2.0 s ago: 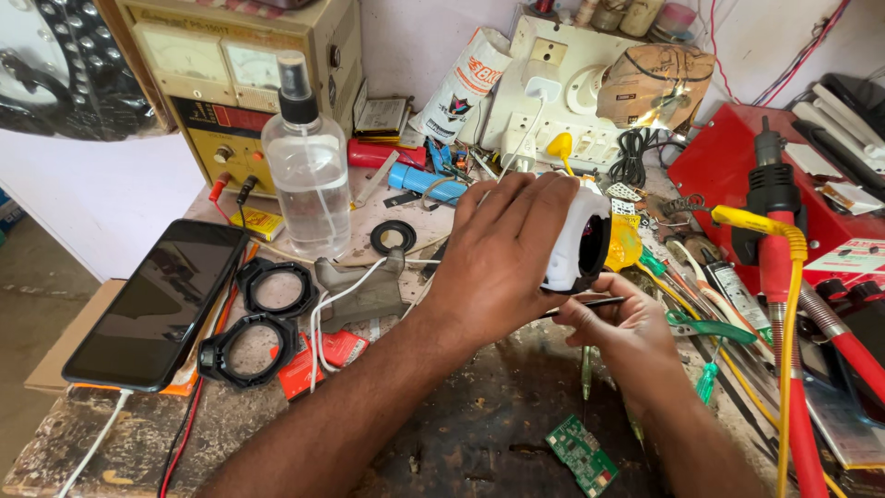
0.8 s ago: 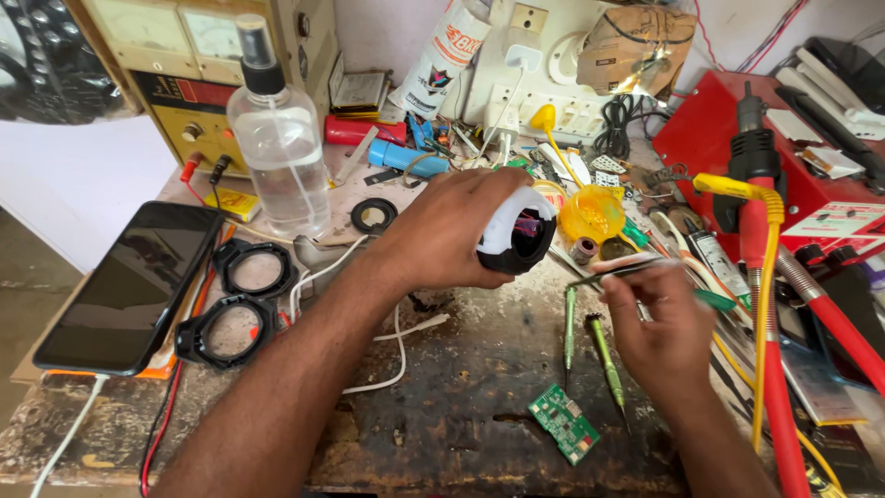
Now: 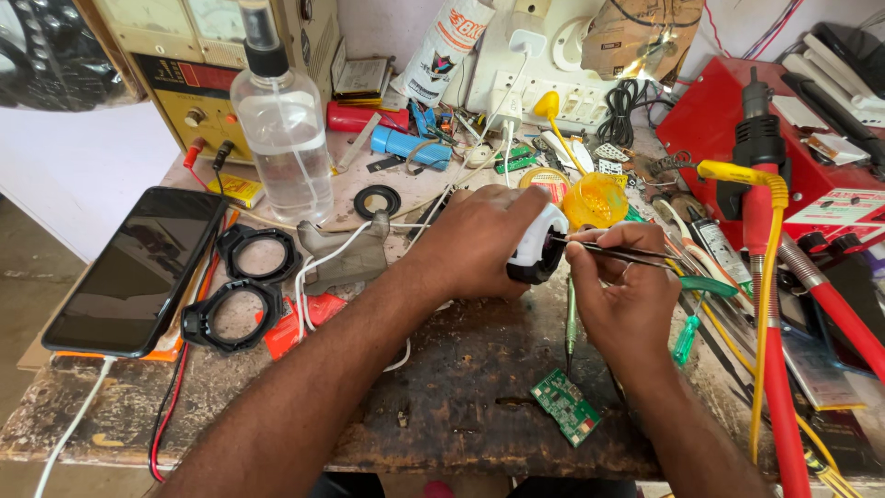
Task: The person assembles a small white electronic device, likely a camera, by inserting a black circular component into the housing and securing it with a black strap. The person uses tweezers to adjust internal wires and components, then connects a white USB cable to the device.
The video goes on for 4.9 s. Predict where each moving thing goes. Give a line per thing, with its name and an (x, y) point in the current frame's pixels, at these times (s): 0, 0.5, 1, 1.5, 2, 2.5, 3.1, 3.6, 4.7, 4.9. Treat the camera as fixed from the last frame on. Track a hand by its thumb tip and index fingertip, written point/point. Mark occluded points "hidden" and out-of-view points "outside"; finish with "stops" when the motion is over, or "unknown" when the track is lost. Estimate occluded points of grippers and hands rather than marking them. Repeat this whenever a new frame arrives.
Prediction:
white and black speaker housing: (535, 243) (536, 242) (540, 246) (540, 243) (539, 247) (544, 251) (545, 251) (535, 230) (568, 225) (577, 229)
metal tweezers: (619, 252) (611, 283) (616, 284) (615, 291) (613, 278) (610, 276) (608, 283) (646, 279) (538, 311) (538, 311)
left hand: (522, 283)/(541, 198) (525, 282)/(538, 200) (530, 282)/(545, 197) (537, 275)/(539, 201) (535, 278)/(545, 201) (533, 278)/(551, 207) (542, 276)/(552, 205) (545, 265)/(545, 181) (569, 277)/(571, 155) (574, 271)/(579, 162)
right hand: (572, 248)/(597, 242) (570, 256)/(578, 251) (573, 255)/(583, 255) (575, 258)/(590, 263) (569, 249)/(581, 250) (571, 249)/(579, 257) (571, 253)/(583, 264) (599, 248)/(615, 253) (517, 289)/(602, 161) (517, 292)/(607, 167)

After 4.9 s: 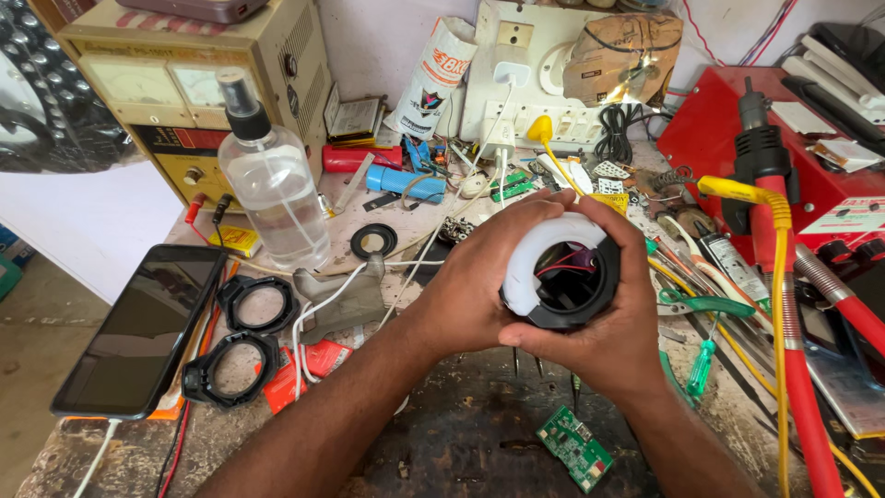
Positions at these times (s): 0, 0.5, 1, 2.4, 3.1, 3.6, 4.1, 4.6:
white and black speaker housing: (560, 271) (561, 273) (567, 274) (560, 280) (532, 277) (531, 273) (534, 271) (539, 269)
left hand: (563, 312)/(555, 206) (558, 313)/(558, 212) (551, 366)/(497, 146) (581, 332)/(530, 248) (518, 254)/(512, 250) (447, 206)/(522, 229) (448, 210)/(523, 238) (462, 217)/(532, 243)
right hand: (505, 338)/(585, 207) (512, 336)/(579, 212) (550, 327)/(600, 223) (647, 263)/(583, 228) (531, 341)/(530, 216) (535, 334)/(539, 218) (538, 326)/(541, 225) (539, 309)/(544, 226)

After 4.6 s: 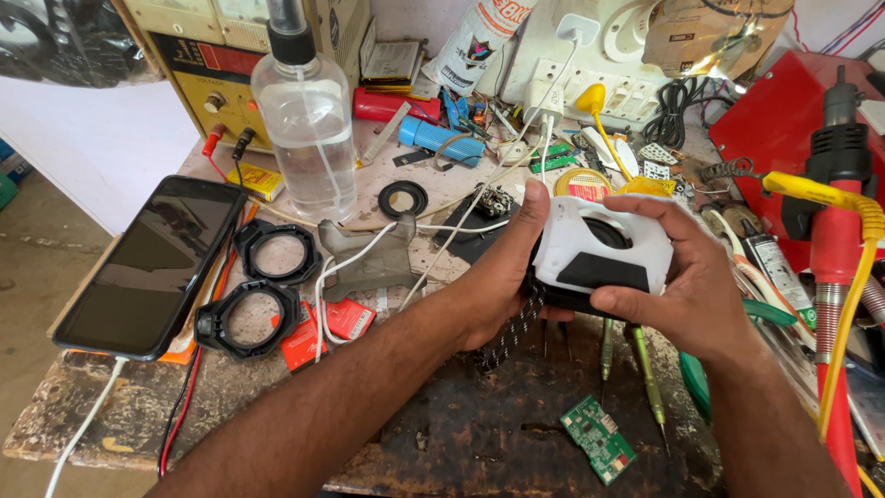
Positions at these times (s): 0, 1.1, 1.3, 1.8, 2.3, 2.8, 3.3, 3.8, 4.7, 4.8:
white and black speaker housing: (600, 257) (587, 262) (586, 263) (583, 260) (577, 251) (579, 247) (621, 265) (623, 274) (639, 284) (630, 283)
left hand: (528, 187)/(591, 227) (543, 195)/(570, 213) (559, 212)/(565, 212) (564, 219)/(561, 210) (558, 215)/(551, 198) (563, 230)/(554, 192) (625, 290)/(585, 204) (638, 353)/(586, 217) (648, 346)/(611, 231) (644, 345)/(605, 233)
right hand: (594, 301)/(612, 210) (574, 327)/(600, 225) (571, 329)/(603, 217) (567, 322)/(592, 241) (566, 310)/(603, 222) (585, 317)/(645, 184) (711, 251)/(656, 211) (744, 326)/(660, 216) (730, 286)/(681, 234) (727, 283)/(672, 231)

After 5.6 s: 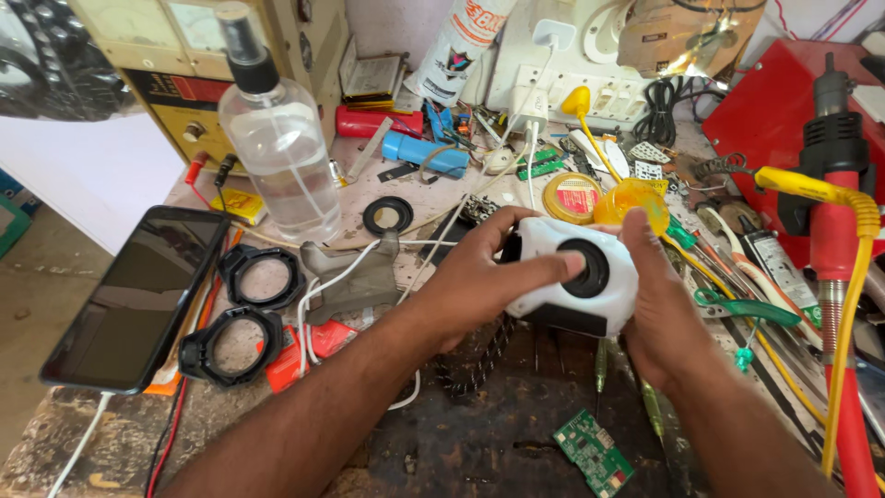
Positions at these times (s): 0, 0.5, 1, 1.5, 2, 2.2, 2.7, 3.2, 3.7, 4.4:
white and black speaker housing: (571, 275) (584, 185) (548, 233) (579, 264) (562, 247) (561, 247) (560, 228) (544, 230) (554, 232) (550, 244)
left hand: (570, 262)/(554, 227) (437, 186)/(514, 167) (546, 264)/(527, 179) (569, 300)/(565, 207) (534, 263)/(564, 222) (533, 249)/(569, 222) (491, 215)/(575, 212) (445, 200)/(576, 211) (461, 199)/(576, 219) (495, 221)/(548, 206)
right hand: (634, 220)/(577, 228) (621, 184)/(600, 146) (580, 327)/(590, 162) (604, 384)/(586, 164) (604, 343)/(565, 150) (610, 345)/(563, 156) (597, 304)/(558, 134) (535, 281)/(536, 141) (548, 257)/(560, 124) (550, 185)/(574, 143)

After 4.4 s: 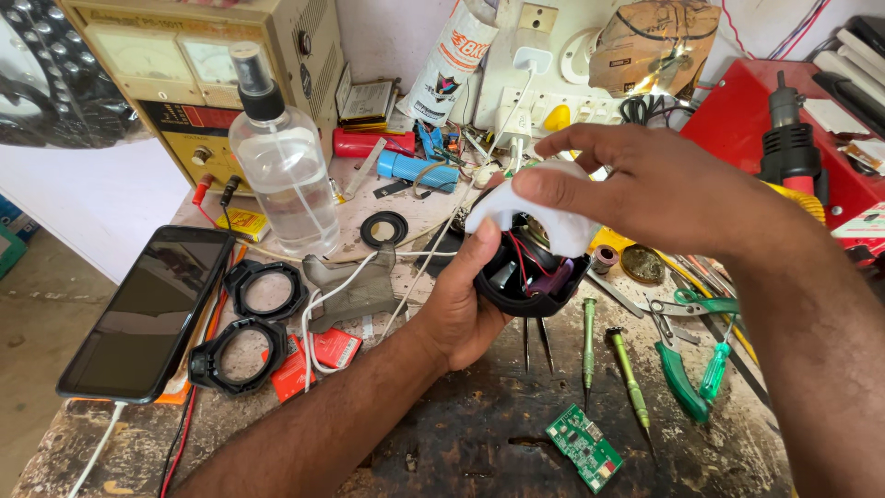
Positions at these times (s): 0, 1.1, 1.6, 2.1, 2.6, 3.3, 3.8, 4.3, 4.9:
white and black speaker housing: (534, 242) (551, 257) (557, 253) (571, 273) (578, 275) (560, 269) (561, 271) (568, 277) (568, 278)
left hand: (484, 222)/(531, 211) (503, 244)/(552, 223) (526, 279)/(522, 189) (542, 301)/(536, 200) (543, 314)/(538, 202) (527, 269)/(535, 208) (530, 284)/(534, 205) (548, 303)/(539, 200) (541, 304)/(539, 201)
right hand: (529, 188)/(552, 153) (646, 230)/(600, 162) (564, 351)/(597, 299) (596, 335)/(594, 327) (585, 339)/(578, 320) (578, 343)/(560, 299) (595, 340)/(585, 310) (598, 346)/(594, 326) (587, 353)/(579, 325)

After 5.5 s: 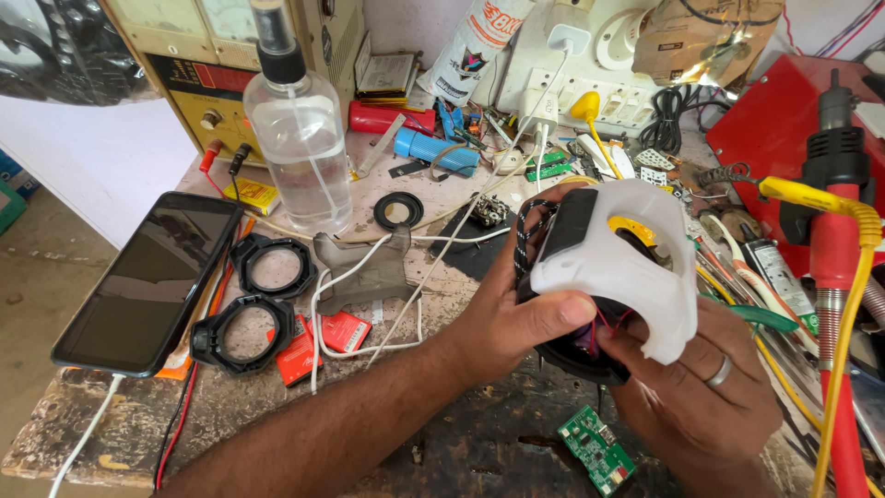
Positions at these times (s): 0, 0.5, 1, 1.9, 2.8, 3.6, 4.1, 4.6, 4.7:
white and black speaker housing: (608, 278) (568, 234) (572, 245) (575, 242) (566, 240) (572, 245) (560, 224) (549, 219) (548, 220)
left hand: (583, 307)/(579, 193) (504, 238)/(536, 174) (525, 264)/(537, 174) (530, 243)/(530, 176) (535, 252)/(524, 177) (546, 289)/(535, 172) (502, 218)/(520, 167) (493, 198)/(516, 164) (493, 197)/(516, 165)
right hand: (625, 344)/(613, 326) (775, 240)/(722, 164) (658, 250)/(641, 155) (602, 266)/(616, 155) (578, 273)/(600, 168) (629, 292)/(618, 175) (548, 279)/(568, 247) (539, 245)/(556, 225) (542, 241)/(553, 227)

